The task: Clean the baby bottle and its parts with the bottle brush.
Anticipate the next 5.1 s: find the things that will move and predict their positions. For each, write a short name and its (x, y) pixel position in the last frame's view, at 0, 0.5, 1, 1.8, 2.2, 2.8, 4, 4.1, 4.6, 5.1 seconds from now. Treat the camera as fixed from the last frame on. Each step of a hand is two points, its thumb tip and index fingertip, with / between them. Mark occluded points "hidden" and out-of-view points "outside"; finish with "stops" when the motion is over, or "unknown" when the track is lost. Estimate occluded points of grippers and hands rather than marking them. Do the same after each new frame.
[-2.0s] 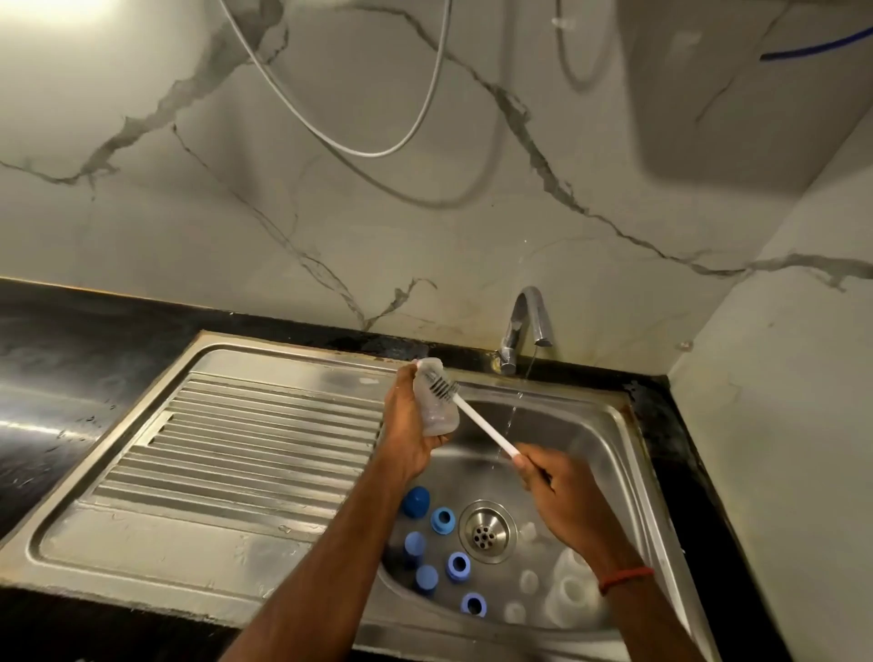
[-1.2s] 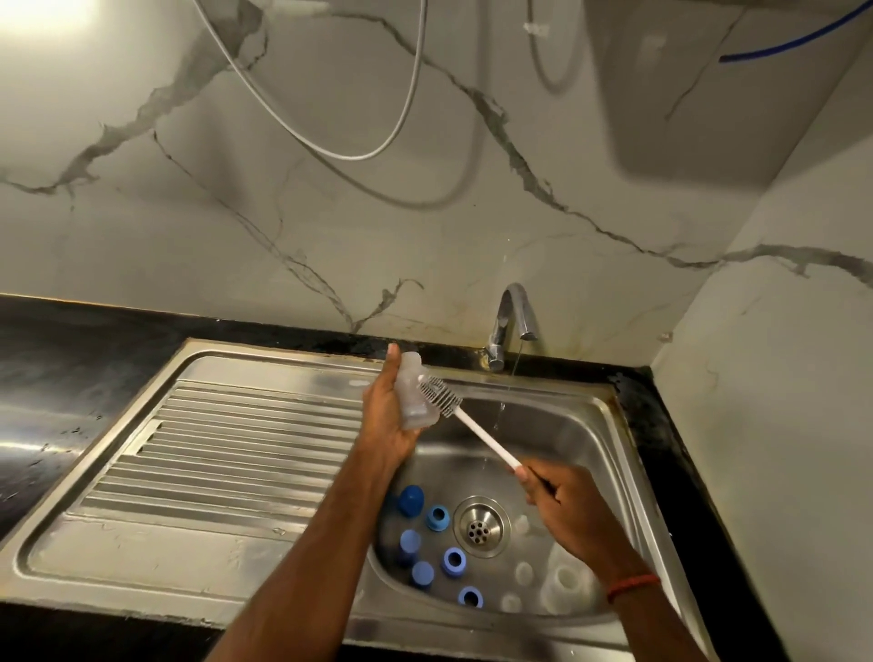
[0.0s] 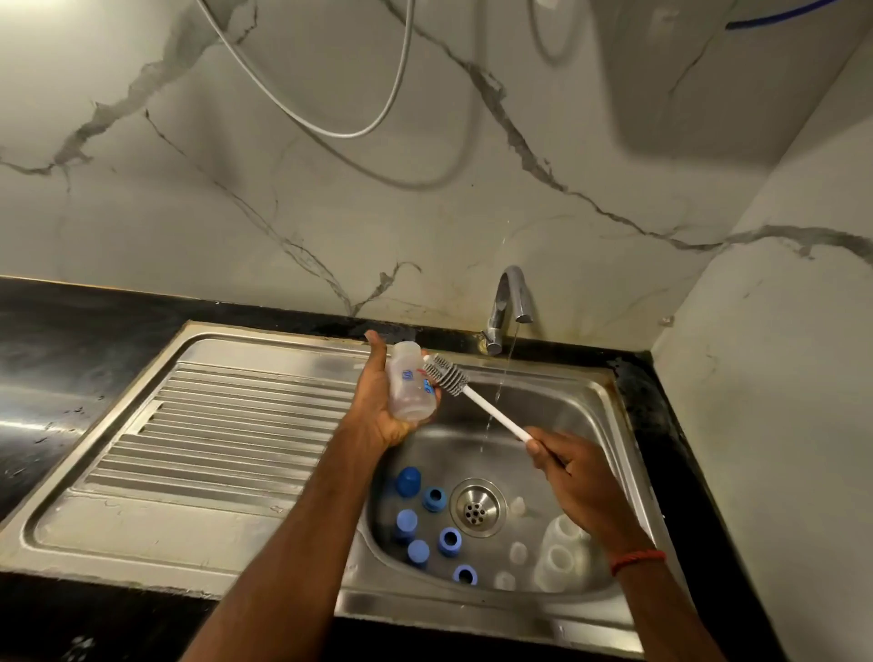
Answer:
white bottle brush: (501, 416) (482, 395) (464, 415) (476, 421) (536, 409) (576, 429) (587, 449) (579, 444) (553, 424) (546, 414)
clear baby bottle with blue print: (411, 382) (424, 385) (412, 385) (411, 381) (454, 392) (521, 439) (556, 498) (551, 514) stops
left hand: (387, 329)/(433, 359) (407, 338)/(438, 358) (384, 360)/(423, 369) (400, 359)/(418, 367) (438, 379)/(441, 379) (532, 435)/(514, 409) (566, 516)/(559, 472) (560, 509)/(549, 471) (525, 501)/(532, 492) (518, 497)/(526, 494)
right hand: (528, 439)/(516, 439) (508, 421)/(502, 434) (486, 443)/(478, 440) (502, 444)/(501, 457) (558, 435)/(562, 458) (586, 451)/(594, 474) (599, 472)/(595, 476) (590, 466)/(587, 470) (566, 442)/(565, 448) (559, 433)/(558, 440)

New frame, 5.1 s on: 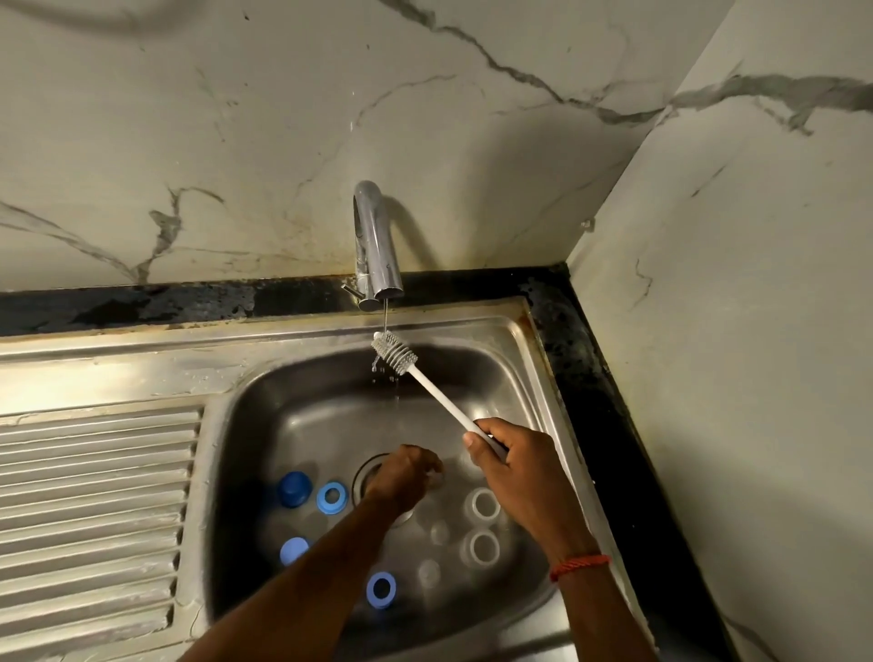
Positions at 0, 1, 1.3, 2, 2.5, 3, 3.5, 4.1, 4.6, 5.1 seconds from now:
white bottle brush: (449, 405) (382, 443) (398, 469) (354, 487) (338, 477) (329, 474) (363, 468) (450, 395) (366, 441) (376, 459)
clear silicone bottle nipple: (435, 475) (296, 399) (275, 409) (245, 408) hidden hidden hidden (262, 421) (275, 446) (254, 425)
left hand: (432, 475)/(441, 465) (298, 394)/(313, 381) (266, 394)/(285, 387) (240, 393)/(271, 364) (227, 379)/(280, 388) (218, 379)/(255, 387) (190, 401)/(216, 403) (270, 412)/(274, 383) (281, 436)/(291, 407) (274, 419)/(268, 384)
right hand: (468, 433)/(468, 437) (407, 474)/(424, 506) (428, 501)/(427, 490) (393, 500)/(395, 545) (373, 496)/(373, 541) (361, 500)/(376, 530) (397, 509)/(409, 488) (474, 436)/(476, 464) (405, 481)/(397, 488) (416, 498)/(401, 509)

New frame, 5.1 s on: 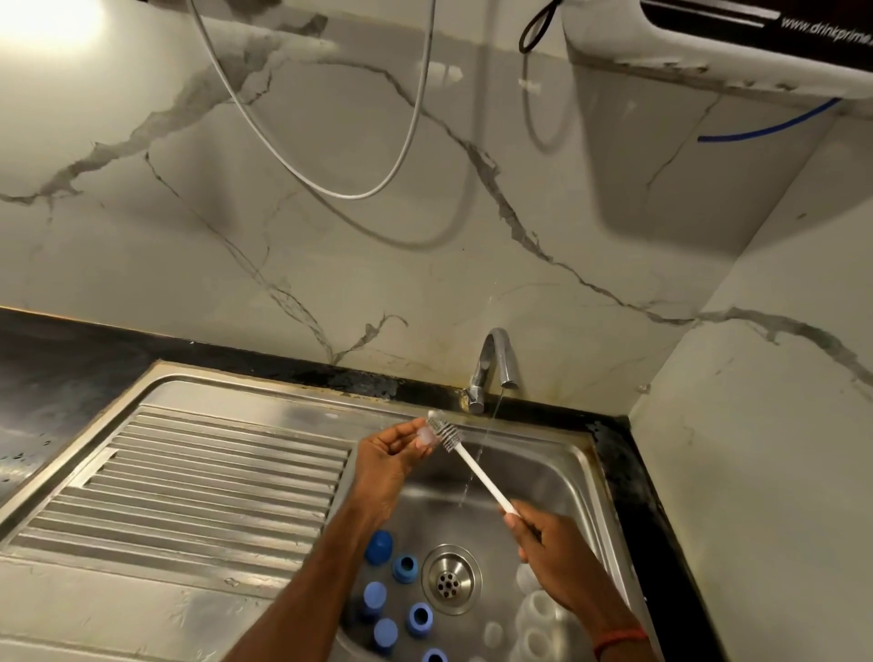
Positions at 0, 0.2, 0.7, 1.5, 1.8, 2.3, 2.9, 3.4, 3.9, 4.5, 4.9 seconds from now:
white bottle brush: (487, 482) (502, 478) (466, 481) (466, 477) (473, 461) (473, 479) (473, 482) (471, 469) (466, 461) (469, 485) (492, 482)
clear silicone bottle nipple: (426, 437) (431, 441) (416, 431) (417, 426) (432, 430) (424, 434) (422, 433) (433, 430) (429, 428) (402, 437) (401, 431)
left hand: (428, 443)/(427, 424) (428, 454)/(419, 430) (420, 444)/(417, 422) (411, 435)/(407, 418) (427, 438)/(423, 426) (412, 431)/(410, 428) (416, 437)/(416, 425) (416, 431)/(417, 424) (424, 430)/(428, 426) (400, 429)/(405, 421) (398, 425)/(403, 415)
right hand: (509, 515)/(497, 522) (525, 517)/(511, 521) (480, 510)/(485, 531) (484, 502)/(487, 527) (488, 489)/(491, 512) (487, 507)/(496, 537) (490, 507)/(492, 520) (485, 494)/(486, 509) (479, 488)/(478, 510) (486, 514)/(480, 530) (506, 496)/(501, 466)

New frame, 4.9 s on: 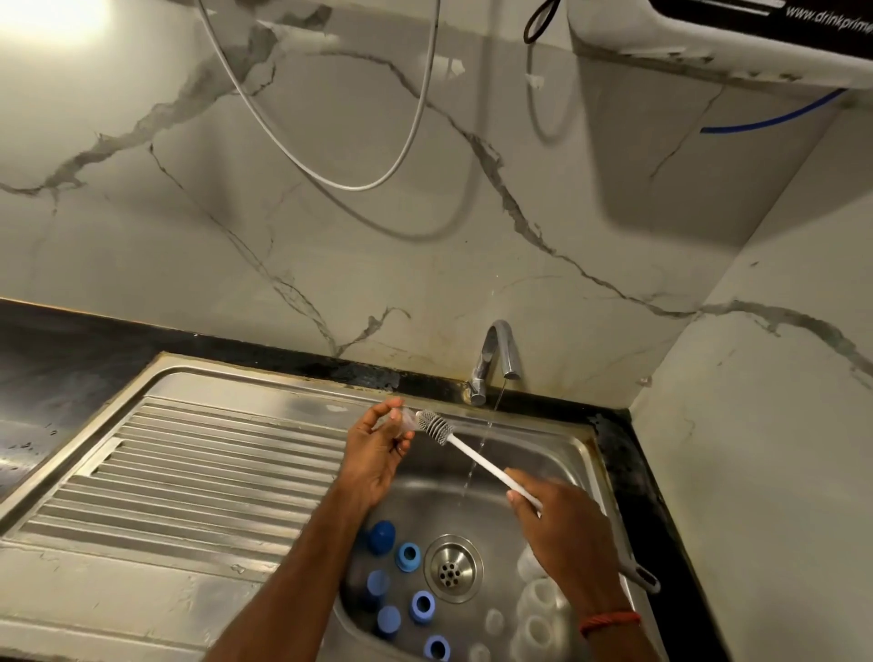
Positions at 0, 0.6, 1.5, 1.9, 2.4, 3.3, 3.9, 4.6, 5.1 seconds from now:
white bottle brush: (494, 470) (483, 478) (530, 482) (537, 482) (522, 473) (523, 475) (534, 462) (517, 474) (522, 474)
clear silicone bottle nipple: (405, 418) (410, 438) (411, 435) (462, 495) (469, 517) (478, 549) (503, 573) stops
light blue bottle collar ring: (409, 556) (409, 556) (409, 556) (409, 556) (409, 556) (409, 556) (443, 526) (468, 438) (457, 444)
left hand: (400, 415)/(405, 404) (403, 430)/(418, 429) (402, 426)/(411, 431) (464, 485)/(464, 487) (479, 542)/(484, 529) (481, 551)/(484, 531) (445, 531)/(444, 508) (455, 438)/(474, 434) (443, 434)/(465, 437)
right hand: (508, 483)/(503, 454) (510, 494)/(505, 500) (547, 504)/(550, 490) (552, 499)/(560, 518) (537, 496)/(537, 503) (535, 496)/(538, 494) (546, 485)/(547, 488) (531, 502)/(526, 492) (552, 505)/(540, 465)

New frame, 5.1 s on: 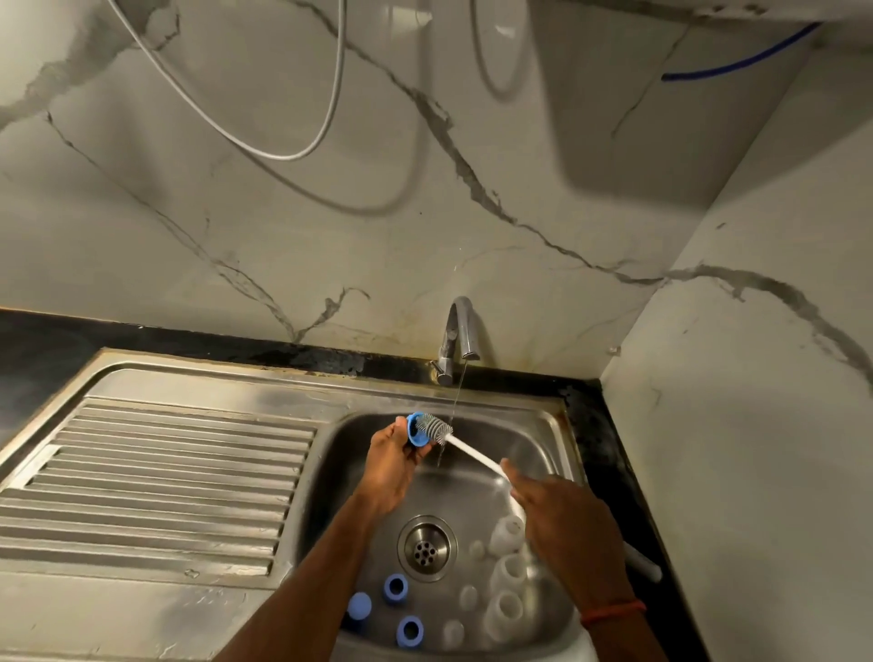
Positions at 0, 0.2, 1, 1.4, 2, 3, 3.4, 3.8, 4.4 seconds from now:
white bottle brush: (482, 459) (475, 477) (458, 465) (436, 464) (461, 452) (500, 431) (459, 452) (442, 462) (426, 470)
light blue bottle collar ring: (417, 430) (417, 438) (395, 426) (394, 425) (406, 420) (396, 420) (408, 426) (395, 433) (364, 419)
left hand: (403, 420)/(426, 422) (400, 429)/(423, 436) (381, 421)/(393, 413) (381, 418)/(387, 408) (389, 415)/(390, 396) (382, 409)/(386, 402) (391, 413)/(404, 408) (381, 413)/(398, 411) (350, 402)/(370, 399)
right hand: (512, 489)/(500, 448) (504, 495)/(488, 461) (486, 489)/(475, 468) (461, 489)/(449, 470) (494, 476)/(488, 461) (515, 460)/(518, 467) (477, 481)/(473, 485) (465, 495)/(463, 502) (445, 501)/(438, 514)

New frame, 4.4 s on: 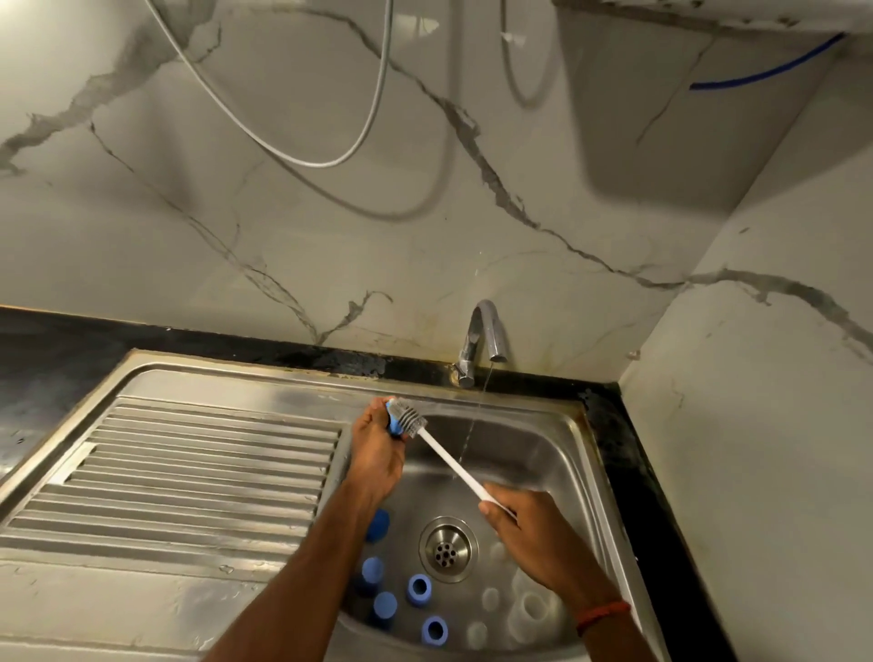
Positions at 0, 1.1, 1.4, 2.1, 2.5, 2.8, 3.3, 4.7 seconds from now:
white bottle brush: (460, 470) (477, 447) (466, 454) (465, 465) (466, 462) (471, 470) (476, 469) (444, 475)
light blue bottle collar ring: (396, 419) (423, 425) (422, 419) (423, 439) (424, 441) (416, 436) (414, 424) (388, 410)
left hand: (382, 403)/(401, 399) (416, 417)/(416, 416) (421, 422)/(423, 415) (424, 443)/(427, 435) (421, 447)/(424, 438) (419, 446)/(423, 437) (403, 417)/(418, 418) (387, 402)/(404, 399)
right hand: (479, 500)/(474, 512) (499, 481)/(491, 496) (483, 484)/(489, 507) (482, 493)/(483, 508) (479, 486)/(482, 506) (494, 501)/(511, 525) (494, 497)/(508, 523) (461, 503)/(466, 519)

